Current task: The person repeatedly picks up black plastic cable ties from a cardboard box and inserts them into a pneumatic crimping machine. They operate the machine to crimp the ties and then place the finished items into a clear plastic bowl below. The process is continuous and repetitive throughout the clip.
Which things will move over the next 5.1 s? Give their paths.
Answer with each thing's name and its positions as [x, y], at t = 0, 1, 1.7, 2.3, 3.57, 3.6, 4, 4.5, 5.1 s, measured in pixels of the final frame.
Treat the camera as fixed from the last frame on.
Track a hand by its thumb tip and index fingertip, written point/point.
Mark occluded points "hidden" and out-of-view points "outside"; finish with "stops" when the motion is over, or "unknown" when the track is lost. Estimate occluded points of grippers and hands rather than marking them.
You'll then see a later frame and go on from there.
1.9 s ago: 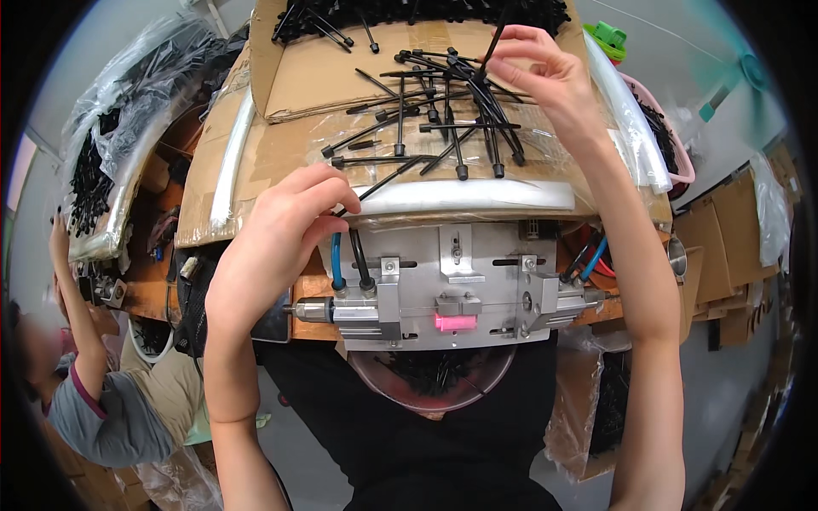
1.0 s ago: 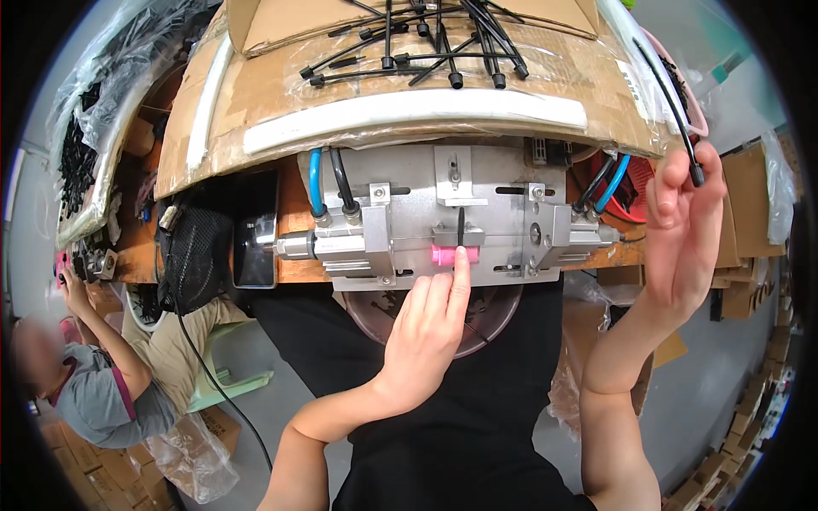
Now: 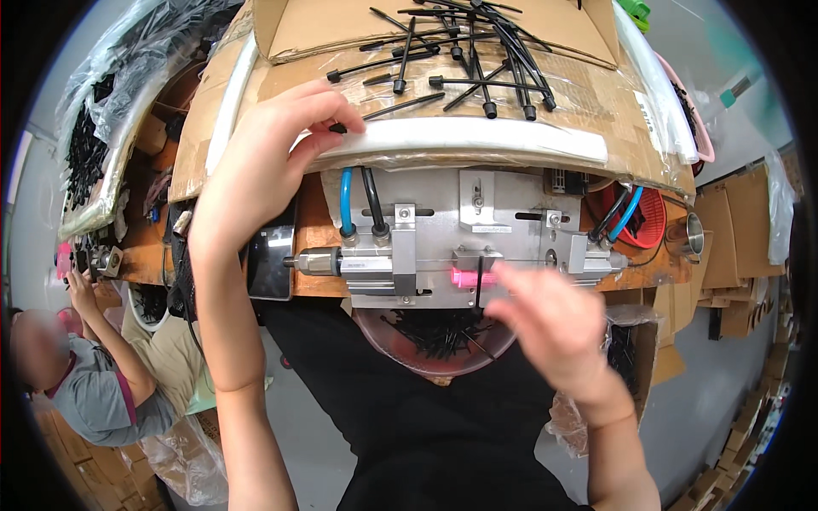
black cable tie: [390, 109] [483, 245] hidden hidden hidden hidden hidden hidden hidden
black cable tie: [483, 83] [540, 263] [490, 333] hidden hidden hidden hidden hidden hidden
black cable tie: [406, 54] [406, 54] [473, 246] [484, 274] hidden hidden hidden hidden hidden
black cable tie: [377, 64] [377, 64] [377, 64] [377, 64] [481, 256] [481, 258] hidden hidden hidden
black cable tie: hidden hidden hidden hidden [710, 191] [703, 197] [486, 273] [486, 283] hidden
black cable tie: hidden hidden hidden hidden [468, 51] [468, 51] [462, 52] [459, 224] [481, 285]
black cable tie: [521, 79] [521, 79] [521, 79] [521, 79] [521, 79] [521, 79] [521, 79] [531, 84] [543, 251]
left hand: [334, 139]/[348, 124] [457, 295]/[490, 240] [448, 322]/[473, 264] [427, 275]/[477, 216] [468, 323]/[480, 270] [466, 323]/[480, 270] [408, 89]/[424, 70] [446, 301]/[466, 235] [486, 209]/[505, 158]
right hand: [494, 294]/[496, 248] [537, 309]/[554, 271] [507, 325]/[525, 278] [611, 268]/[610, 244] [693, 249]/[696, 225] [683, 256]/[688, 234] [477, 329]/[489, 284] [557, 124]/[536, 98] [551, 296]/[566, 256]

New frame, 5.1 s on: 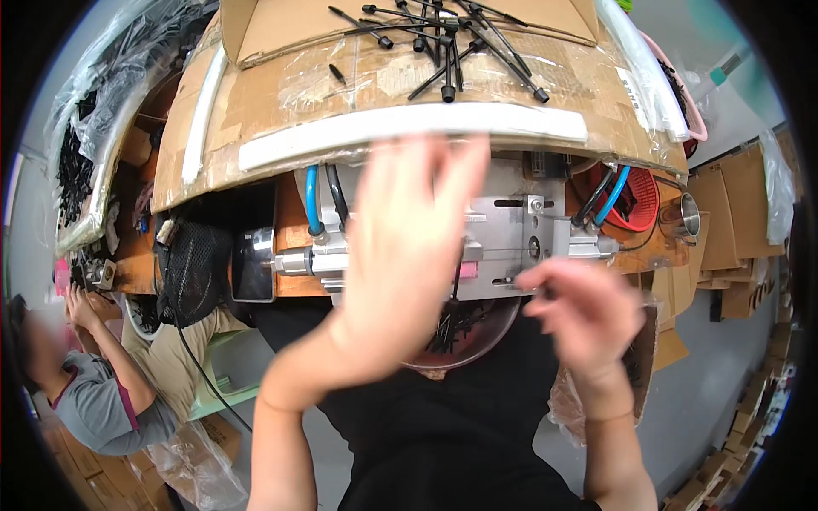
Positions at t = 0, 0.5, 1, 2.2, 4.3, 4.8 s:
black cable tie: [521, 243] [464, 262] hidden hidden hidden hidden
black cable tie: [509, 64] [509, 64] [539, 28] [462, 276] hidden hidden
black cable tie: hidden hidden hidden hidden [458, 27] [641, 66]
left hand: [459, 199]/[476, 142] outside [460, 329]/[470, 272] [362, 21]/[371, 16] [370, 39]/[371, 19] [441, 329]/[461, 270]
right hand: [535, 290]/[548, 247] [458, 319]/[459, 276] [586, 52]/[565, 41] [502, 43]/[489, 27] [492, 19]/[484, 9] [679, 111]/[647, 80]

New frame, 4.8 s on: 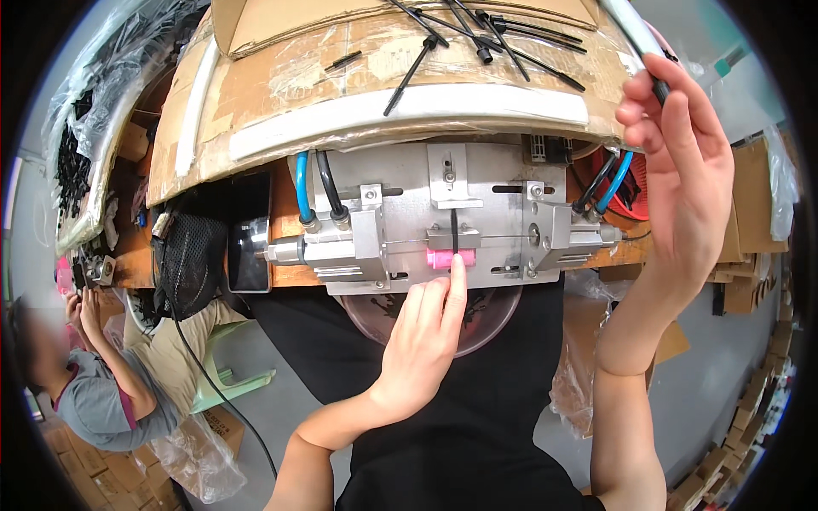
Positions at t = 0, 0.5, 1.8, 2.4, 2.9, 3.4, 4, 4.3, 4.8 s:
black cable tie: [636, 49] [525, 247] hidden hidden hidden hidden hidden hidden hidden
black cable tie: [409, 77] [409, 77] [460, 241] hidden hidden hidden hidden hidden hidden
black cable tie: hidden hidden [380, 53] [383, 53] [396, 118] [447, 241] hidden hidden hidden
black cable tie: hidden hidden hidden [458, 34] [458, 34] [566, 91] [459, 249] hidden hidden
black cable tie: [506, 46] [506, 46] [506, 46] [506, 46] [506, 46] [506, 46] [506, 46] [518, 56] [456, 78]
black cable tie: [539, 29] [539, 29] [539, 29] [539, 29] [539, 29] [539, 29] [539, 29] [544, 5] outside
left hand: [438, 319]/[457, 259] [426, 276]/[469, 211] [445, 311]/[461, 256] [325, 51]/[340, 37] [375, 234]/[387, 171] [458, 308]/[457, 254] [404, 263]/[410, 189] [487, 40]/[498, 25] [417, 34]/[429, 24]
right hand: [677, 94]/[643, 63] [495, 306]/[515, 256] outside [452, 310]/[455, 265] [464, 55]/[457, 34] [549, 199]/[558, 156] [459, 312]/[464, 264] [551, 34]/[545, 18] outside

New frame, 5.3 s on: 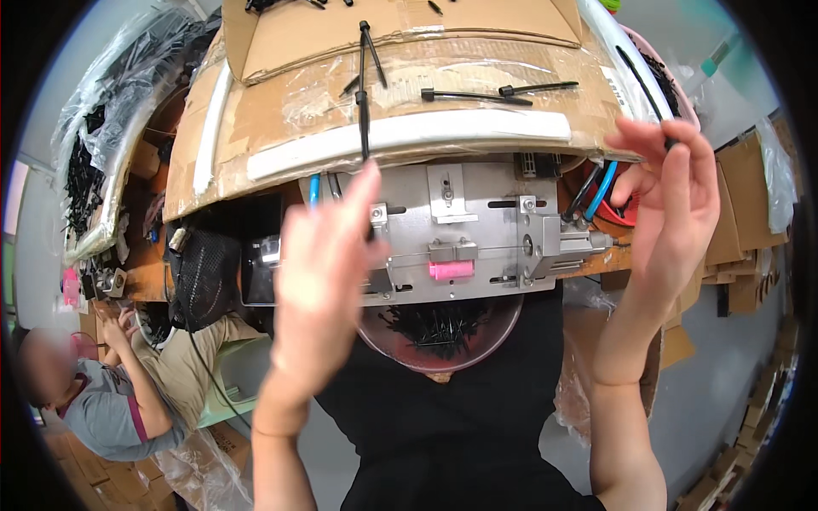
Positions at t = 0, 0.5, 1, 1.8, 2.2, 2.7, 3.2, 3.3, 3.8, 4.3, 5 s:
black cable tie: [366, 147] [450, 247] [435, 283] hidden hidden hidden hidden hidden hidden hidden hidden
black cable tie: [647, 95] [644, 175] [450, 262] hidden hidden hidden hidden hidden hidden hidden hidden
black cable tie: [477, 96] [477, 96] [474, 100] [450, 252] hidden hidden hidden hidden hidden hidden hidden
black cable tie: [539, 87] [539, 87] [539, 87] [506, 45] [475, 266] [434, 267] hidden hidden hidden hidden hidden
black cable tie: [362, 66] [362, 66] [362, 66] [362, 66] [339, 75] [314, 86] [416, 252] [450, 252] [448, 251] hidden hidden
black cable tie: [374, 55] [374, 55] [374, 55] [374, 55] [374, 55] [374, 55] [473, 17] [548, 35] [495, 261] [454, 259] hidden
short black plastic fragment: [350, 84] [350, 84] [350, 84] [350, 84] [350, 84] [350, 84] [350, 84] [350, 84] [350, 84] [350, 84] [449, 10]
left hand: [369, 248]/[379, 182] [447, 316]/[452, 264] [430, 108]/[437, 96] [439, 323]/[454, 267] [359, 91]/[356, 67] [317, 128]/[314, 115] [425, 322]/[425, 267] [445, 322]/[449, 272] [443, 322]/[445, 264] [417, 343]/[404, 290] [428, 351]/[420, 313]
right hand: [674, 145]/[651, 111] [609, 249]/[622, 225] [450, 317]/[447, 274] [521, 60]/[515, 36] [469, 319]/[474, 280] [459, 250]/[441, 203] [479, 20]/outside [548, 43]/[534, 16] [484, 312]/[495, 266] [450, 323]/[448, 274] [439, 5]/[452, 5]

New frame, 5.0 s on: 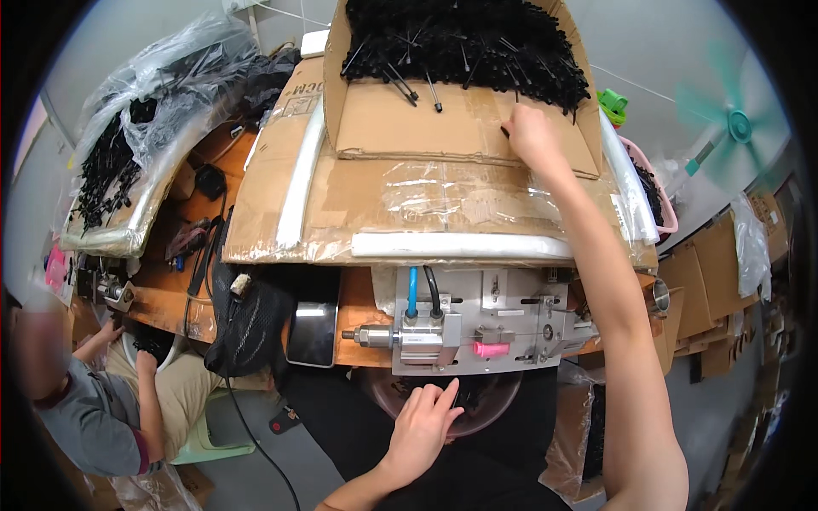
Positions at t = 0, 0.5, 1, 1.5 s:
left hand: [459, 412]/[457, 381] [475, 412]/[473, 386] [483, 432]/[488, 398] [369, 73]/[358, 75]
right hand: [499, 125]/[508, 127] [619, 136]/[622, 137] [506, 86]/[498, 52] [426, 14]/[428, 14]

